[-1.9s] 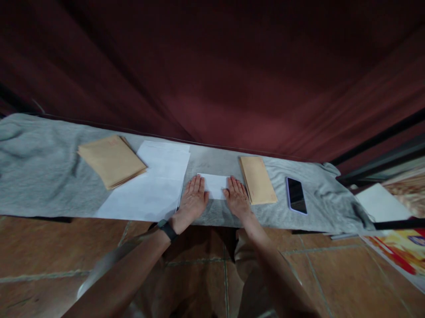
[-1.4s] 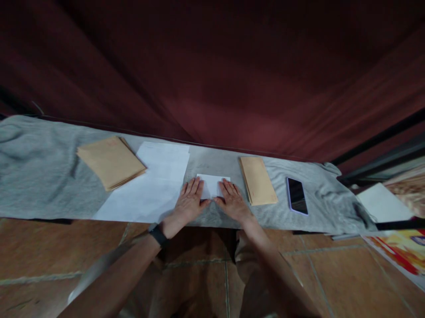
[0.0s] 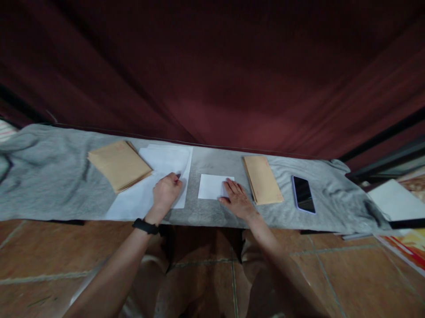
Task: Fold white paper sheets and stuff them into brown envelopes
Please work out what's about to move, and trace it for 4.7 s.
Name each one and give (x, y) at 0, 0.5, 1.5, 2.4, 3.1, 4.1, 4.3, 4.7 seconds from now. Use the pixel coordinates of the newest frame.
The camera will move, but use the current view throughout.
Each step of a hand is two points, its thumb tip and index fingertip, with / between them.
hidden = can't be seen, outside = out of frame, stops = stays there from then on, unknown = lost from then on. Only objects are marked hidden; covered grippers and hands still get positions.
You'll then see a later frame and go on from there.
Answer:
folded white paper: (216, 187) (216, 187) (217, 185) (218, 187) (219, 186) (235, 173) (233, 177) (220, 186)
left hand: (177, 182)/(176, 182) (182, 176)/(181, 179) (216, 195)/(215, 184) (216, 197)/(218, 184) (222, 204)/(224, 192) (222, 198)/(219, 182) (221, 190)/(221, 182) (216, 191)/(215, 187)
right hand: (220, 199)/(224, 183) (220, 199)/(224, 183) (219, 195)/(218, 183) (232, 189)/(235, 179) (233, 190)/(234, 179) (251, 176)/(248, 176) (237, 183)/(234, 180) (218, 193)/(214, 189)

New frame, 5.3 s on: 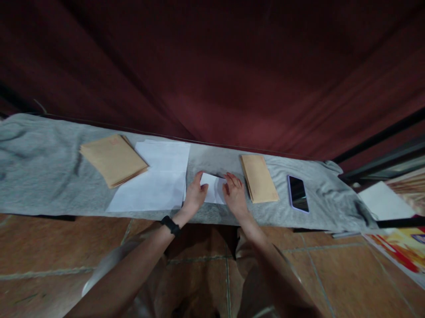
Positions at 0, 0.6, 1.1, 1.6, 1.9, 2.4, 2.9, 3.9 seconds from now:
left hand: (205, 185)/(205, 172) (221, 199)/(220, 184) (220, 202)/(219, 187) (219, 202)/(219, 187) (216, 202)/(217, 188) (215, 202)/(217, 187) (214, 201)/(217, 189) (205, 191)/(206, 176)
right hand: (225, 185)/(222, 176) (220, 192)/(218, 180) (222, 190)/(222, 179) (218, 188)/(217, 179) (214, 192)/(214, 181) (214, 192)/(214, 181) (214, 192)/(214, 180) (221, 191)/(226, 179)

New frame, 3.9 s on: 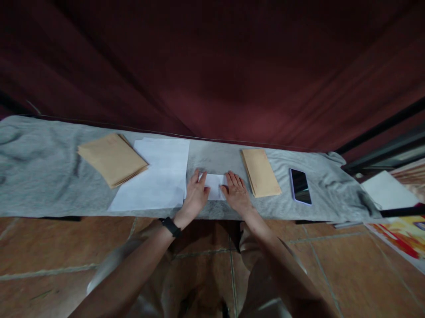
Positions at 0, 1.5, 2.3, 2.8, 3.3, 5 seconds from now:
folded white paper: (216, 186) (218, 181) (218, 182) (218, 182) (218, 177) hidden
brown envelope: (113, 158) (110, 156) (111, 154) (109, 154) (186, 155) (219, 174)
left hand: (206, 187)/(207, 172) (128, 174)/(130, 174) (137, 173)/(132, 174) (131, 172)/(126, 172) (187, 174)/(187, 173) (214, 193)/(220, 166)
right hand: (222, 187)/(227, 174) (228, 179)/(227, 178) (226, 180)/(226, 179) (227, 180)/(226, 178) (230, 177)/(229, 165) (231, 183)/(228, 177)

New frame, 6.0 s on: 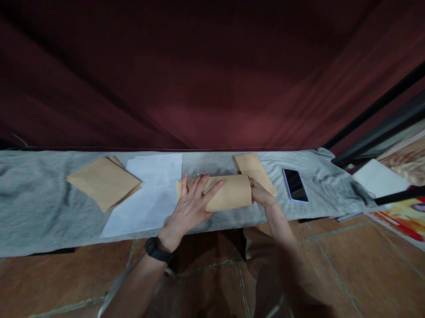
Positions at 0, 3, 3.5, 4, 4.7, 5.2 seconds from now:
brown envelope: (216, 193) (221, 204) (216, 200) (207, 194) (179, 173) (171, 184)
left hand: (210, 207)/(221, 182) (209, 213)/(222, 189) (208, 211)/(218, 188) (205, 204)/(217, 182) (185, 185)/(167, 160) (173, 194)/(171, 170)

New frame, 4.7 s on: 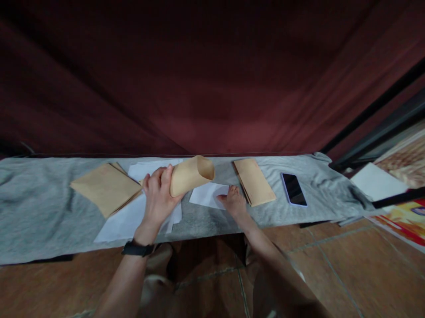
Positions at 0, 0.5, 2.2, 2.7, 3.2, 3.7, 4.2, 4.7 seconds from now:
folded white paper: (210, 195) (208, 194) hidden (223, 184) (225, 185) (236, 182) hidden hidden
brown envelope: (181, 178) (172, 189) (198, 193) (198, 192) (199, 191) (209, 174) (202, 175) (206, 173)
left hand: (186, 189)/(169, 166) (174, 199)/(172, 175) (199, 206)/(200, 178) (198, 205)/(200, 179) (200, 204)/(200, 178) (203, 188)/(193, 182) (210, 192)/(208, 190) (215, 198)/(210, 194)
right hand: (218, 197)/(229, 191) (223, 195)/(224, 191) (218, 190)/(216, 197) (222, 191)/(221, 192) (220, 188)/(222, 191) (229, 186)/(231, 188) (224, 189)/(223, 187) (225, 189)/(227, 188)

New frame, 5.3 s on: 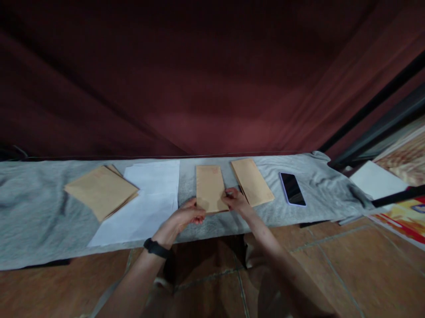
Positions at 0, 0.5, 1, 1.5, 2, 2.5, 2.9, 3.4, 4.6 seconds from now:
left hand: (209, 213)/(205, 207) (199, 204)/(194, 207) (215, 195)/(218, 186) (220, 178)/(220, 171) (215, 214)/(216, 199) (206, 212)/(213, 204) (202, 213)/(202, 199) unknown
right hand: (224, 197)/(224, 194) (209, 205)/(209, 191) (209, 205)/(209, 191) (211, 202)/(207, 193) (221, 201)/(214, 203) (220, 208)/(217, 210) (205, 225)/(206, 205) (213, 213)/(212, 196) (222, 201)/(218, 189)

